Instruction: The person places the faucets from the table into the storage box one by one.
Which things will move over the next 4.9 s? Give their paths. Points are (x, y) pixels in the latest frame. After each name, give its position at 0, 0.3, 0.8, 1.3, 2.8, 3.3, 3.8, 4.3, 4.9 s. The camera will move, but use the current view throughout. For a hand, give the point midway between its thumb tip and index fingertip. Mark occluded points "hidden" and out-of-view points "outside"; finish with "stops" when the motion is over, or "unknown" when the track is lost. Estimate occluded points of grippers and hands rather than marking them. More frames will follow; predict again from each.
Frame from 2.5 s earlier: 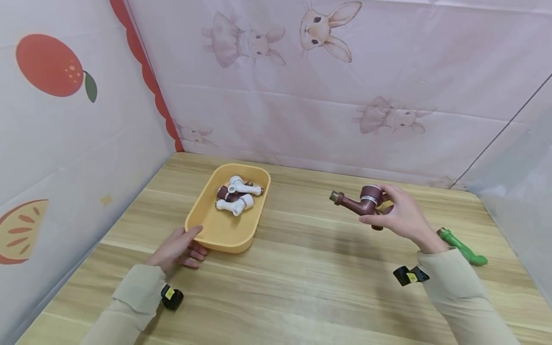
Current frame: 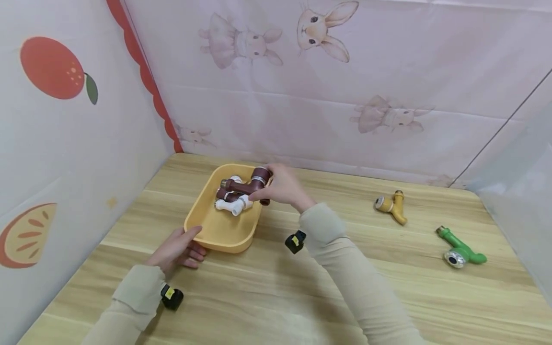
dark brown faucet: (251, 185) (238, 189) (218, 199) (215, 202) (223, 220) (222, 223) (225, 230) stops
right hand: (251, 185) (238, 191) (220, 201) (216, 203) (226, 214) (219, 206) (232, 191) (249, 185) (284, 188)

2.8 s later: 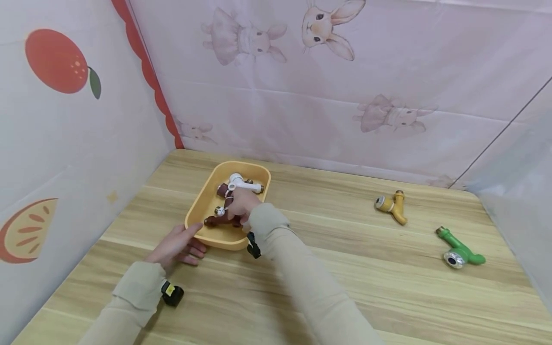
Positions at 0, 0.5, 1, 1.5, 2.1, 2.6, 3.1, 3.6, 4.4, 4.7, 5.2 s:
right hand: (227, 212) (220, 204) (234, 190) (251, 184) (287, 187) (335, 183) (371, 185) (384, 189) (395, 204) (395, 205) (392, 209)

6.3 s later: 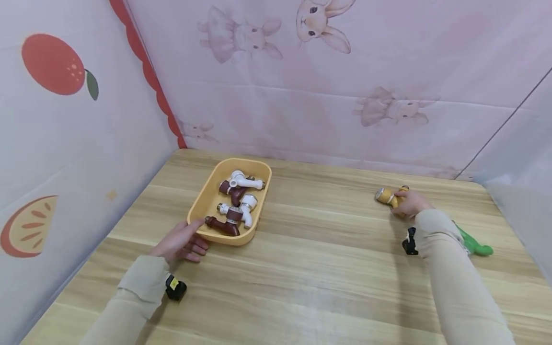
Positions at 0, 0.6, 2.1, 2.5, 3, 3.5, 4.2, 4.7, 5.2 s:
yellow faucet: (392, 198) (399, 196) (405, 185) (401, 184) (387, 185) (370, 185) (342, 176) (316, 178) (291, 176)
right hand: (389, 202) (394, 201) (399, 191) (396, 190) (385, 191) (368, 190) (342, 183) (315, 184) (291, 178)

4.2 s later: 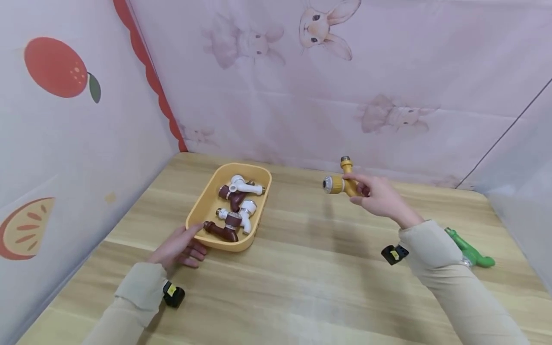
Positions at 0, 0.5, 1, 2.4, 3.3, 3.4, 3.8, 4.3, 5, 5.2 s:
yellow faucet: (343, 182) (317, 183) (291, 181) (239, 202) (235, 201) (235, 199) stops
right hand: (342, 189) (316, 190) (291, 183) (243, 200) (235, 202) (237, 201) (247, 201) (270, 202) (322, 207) (337, 210)

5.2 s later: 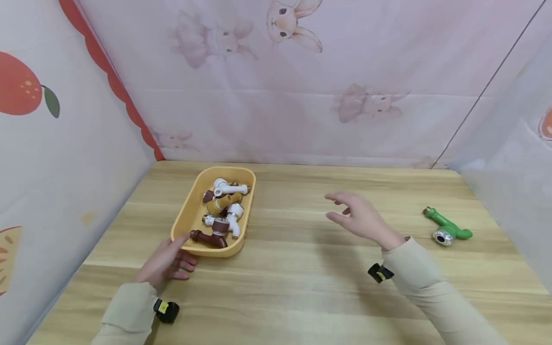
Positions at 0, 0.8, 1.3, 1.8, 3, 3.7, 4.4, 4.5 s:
green faucet: (447, 226) (447, 226) (447, 226) (447, 226) (437, 222) (409, 209) (375, 202) (372, 201)
right hand: (323, 204) (382, 212) (403, 223) (426, 236) (429, 231) (402, 222) (368, 214) (365, 212)

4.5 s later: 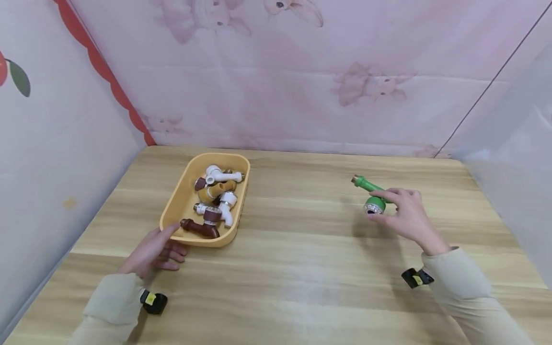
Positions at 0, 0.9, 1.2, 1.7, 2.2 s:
green faucet: (376, 194) (324, 181) (305, 175) (281, 174) (234, 183)
right hand: (366, 204) (317, 193) (297, 190) (271, 187) (227, 196)

